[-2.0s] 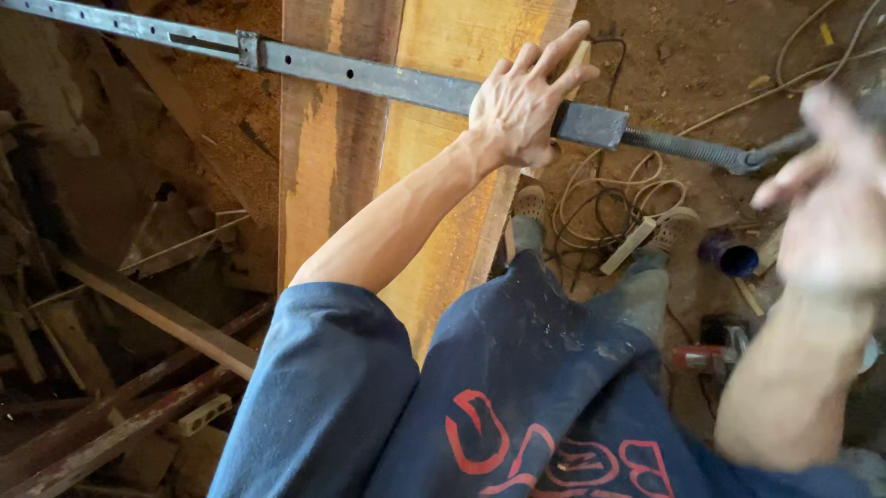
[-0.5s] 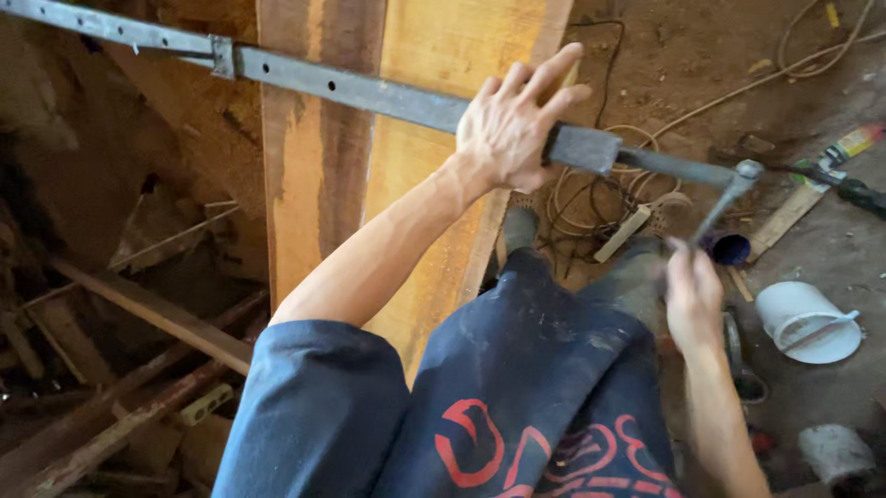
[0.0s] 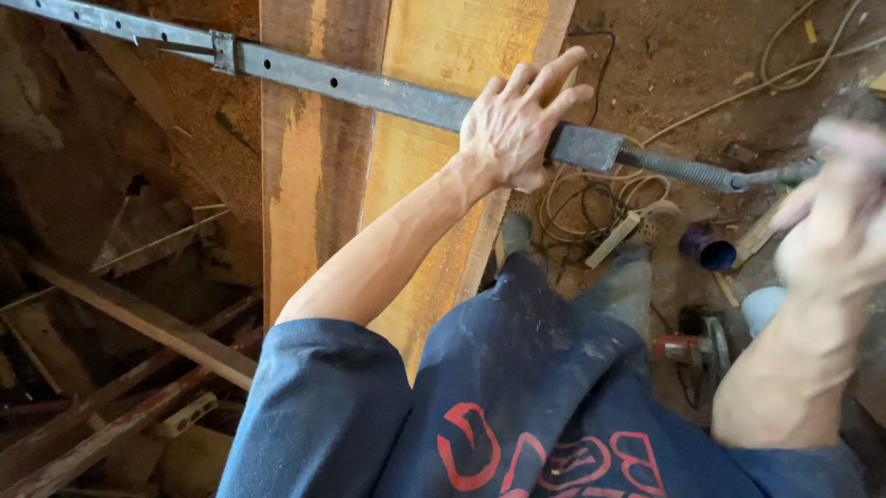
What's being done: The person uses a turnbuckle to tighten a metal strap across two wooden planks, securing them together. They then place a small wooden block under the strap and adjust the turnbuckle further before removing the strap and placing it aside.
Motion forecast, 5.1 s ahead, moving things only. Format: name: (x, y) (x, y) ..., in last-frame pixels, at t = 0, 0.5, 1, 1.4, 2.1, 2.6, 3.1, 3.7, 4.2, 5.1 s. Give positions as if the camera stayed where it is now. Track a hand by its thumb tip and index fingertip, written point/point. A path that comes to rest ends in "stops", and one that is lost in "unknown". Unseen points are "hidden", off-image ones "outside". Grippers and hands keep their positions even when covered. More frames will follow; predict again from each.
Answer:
long steel bar clamp: (395, 97) (396, 97) (388, 96) (357, 117) (370, 103) (446, 93) (435, 60) (329, 70) (318, 113) (318, 113)
left hand: (536, 174)/(586, 90) (537, 177)/(585, 94) (546, 177)/(588, 94) (536, 168)/(585, 95) (573, 127)/(583, 104) (547, 191)/(523, 125) (530, 176)/(504, 137) (536, 198)/(508, 151) (493, 270)/(461, 248) (472, 289)/(435, 271)
right hand: (824, 174)/(866, 134) (748, 55)/(767, 26) (683, 268)/(654, 274) (692, 344)/(729, 332) outside outside (725, 16)/(710, 32) (738, 51)/(718, 67) (628, 220)/(620, 229) (598, 200)/(605, 187)

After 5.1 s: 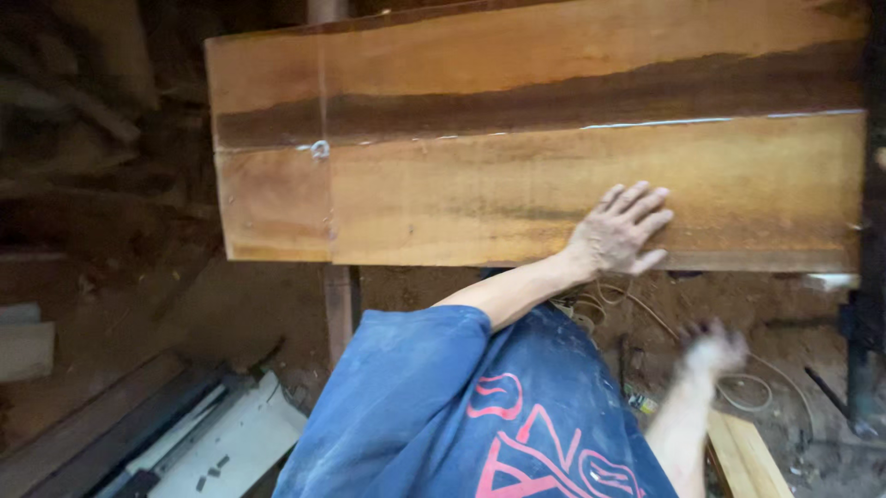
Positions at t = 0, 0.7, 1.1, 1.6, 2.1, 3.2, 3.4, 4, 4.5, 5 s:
long steel bar clamp: (872, 208) outside outside outside outside stops
gray wedge-shaped wooden block: hidden hidden hidden hidden hidden hidden hidden (669, 345) (705, 184) (679, 204)
left hand: (662, 255)/(666, 212) (714, 287)/(793, 240) (716, 288)/(792, 241) (721, 291)/(788, 243) (694, 305)/(730, 268) (632, 253)/(687, 215) (636, 241)/(681, 215) (652, 263)/(699, 222) (585, 188)/(596, 160) (640, 13)/outside
right hand: (715, 312)/(720, 312) (825, 358)/(810, 363) (797, 353)/(781, 357) (777, 351)/(793, 361) (653, 344)/(654, 339) (671, 254)/(664, 235) (661, 261)/(671, 235) (680, 403)/(700, 377) (753, 274)/(747, 259) (711, 258)/(683, 253)

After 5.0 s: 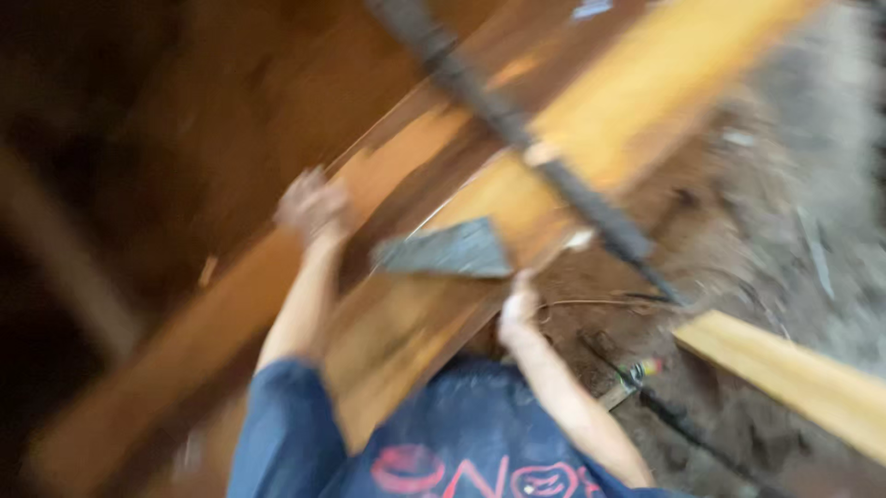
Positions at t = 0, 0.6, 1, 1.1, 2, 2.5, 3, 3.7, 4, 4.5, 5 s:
long reddish wooden beam: (76, 270) (76, 270) (76, 270) (76, 270) (76, 270) (76, 270) (76, 270) outside outside outside outside
left hand: (340, 191)/(323, 177) (348, 195)/(309, 198) (366, 230)/(331, 215) (372, 266)/(340, 252) (426, 386)/(389, 383) (422, 393)/(401, 383) outside outside outside outside outside
right hand: (527, 274)/(517, 278) (542, 277)/(531, 284) (556, 285)/(549, 284) (555, 280)/(546, 287) (540, 288)/(550, 223) (495, 335)/(503, 293) outside outside outside outside outside

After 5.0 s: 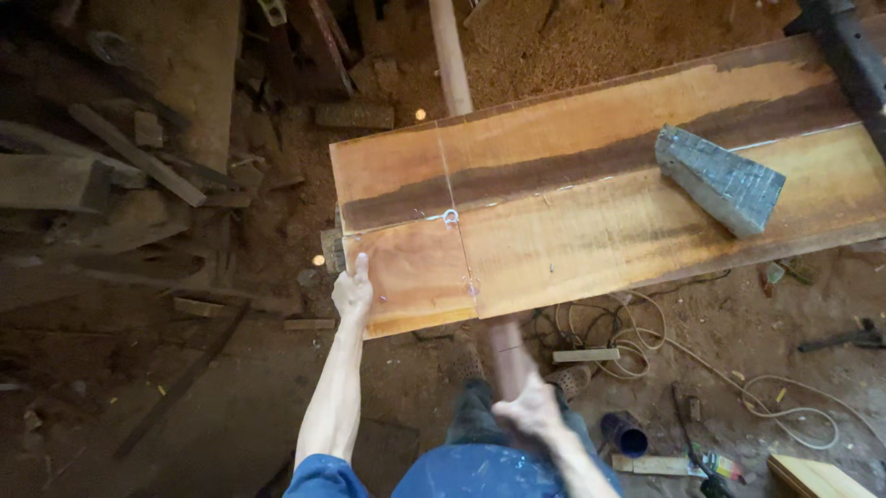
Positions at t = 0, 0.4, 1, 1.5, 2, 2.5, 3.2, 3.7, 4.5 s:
long reddish wooden beam: (505, 353) (539, 353) (584, 341) (586, 343) (583, 336) (573, 331) (582, 356) (611, 355) (596, 373)
left hand: (362, 256)/(357, 278) (361, 254)/(352, 277) (360, 261)/(346, 279) (359, 262)/(340, 275) (526, 327)/(518, 318) (577, 350)/(557, 343) (586, 356)/(593, 349) (596, 353)/(599, 326) (579, 356)/(599, 347)
right hand: (496, 409)/(528, 354) (528, 397)/(551, 343) (581, 387)/(597, 343) (582, 388)/(600, 351) (584, 385)/(604, 345) (585, 378)/(603, 357) (572, 378)/(561, 366) (526, 346)/(524, 337) (613, 432)/(619, 400)

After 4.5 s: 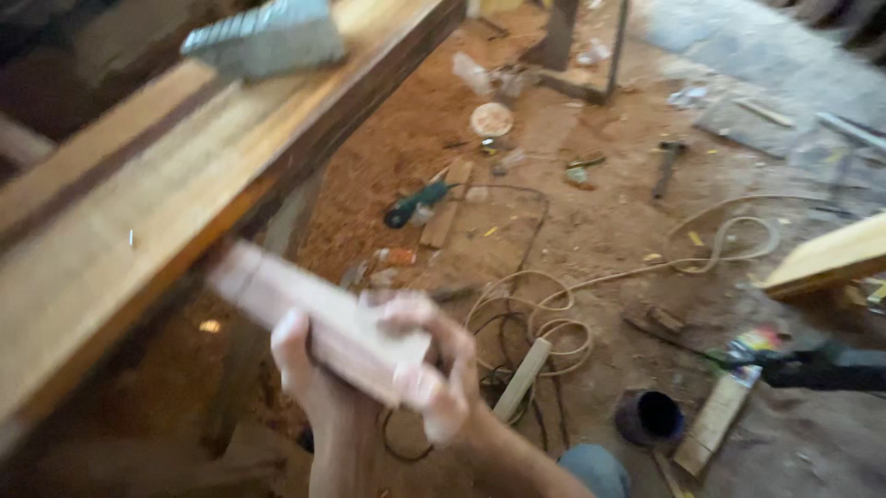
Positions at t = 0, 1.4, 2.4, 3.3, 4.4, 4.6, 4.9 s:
panel of two joined wooden planks: (166, 166) (166, 166) (166, 166) (166, 166) (166, 166) (166, 166) (85, 289)
long reddish wooden beam: (318, 321) (94, 294) outside outside outside stops
left hand: (290, 325)/(343, 298) outside outside outside outside outside outside
right hand: (407, 379)/(384, 322) (271, 419)/(331, 360) outside/(228, 489) outside/(284, 414) (192, 277)/(245, 283) (185, 270)/(219, 275) (169, 261)/(202, 263)

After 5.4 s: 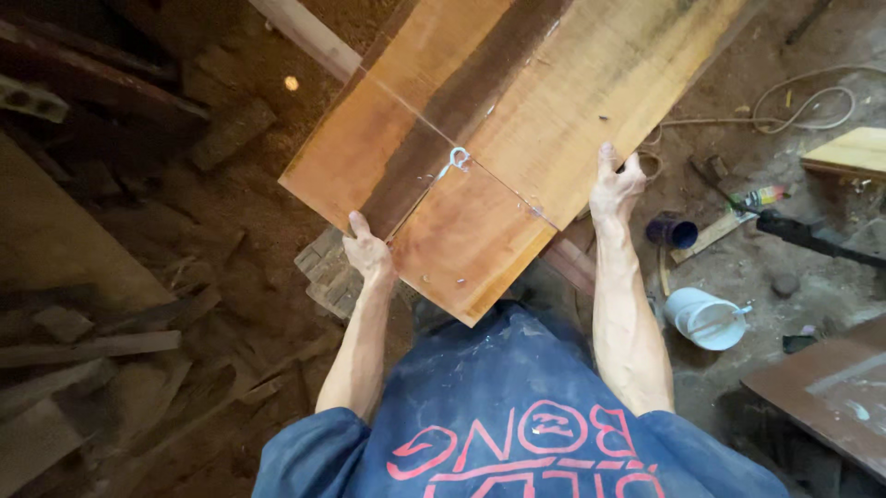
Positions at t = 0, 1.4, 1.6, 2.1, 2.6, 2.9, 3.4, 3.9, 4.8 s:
panel of two joined wooden planks: (505, 118) outside outside outside outside outside outside hidden hidden
left hand: (351, 210)/(357, 215) (435, 223)/(413, 213) (500, 237)/(488, 225) (731, 272)/(719, 257) (759, 338)/(748, 318) (705, 360)/(692, 343) (747, 305)/(737, 295) (821, 310)/(821, 307) (703, 464)/(683, 447)
right hand: (606, 142)/(615, 136) (597, 330)/(609, 326) (616, 324)/(626, 320) (766, 309)/(774, 298) (711, 441)/(707, 440) (645, 463)/(640, 462) (744, 360)/(740, 356) (748, 395)/(745, 393) outside/(543, 494)

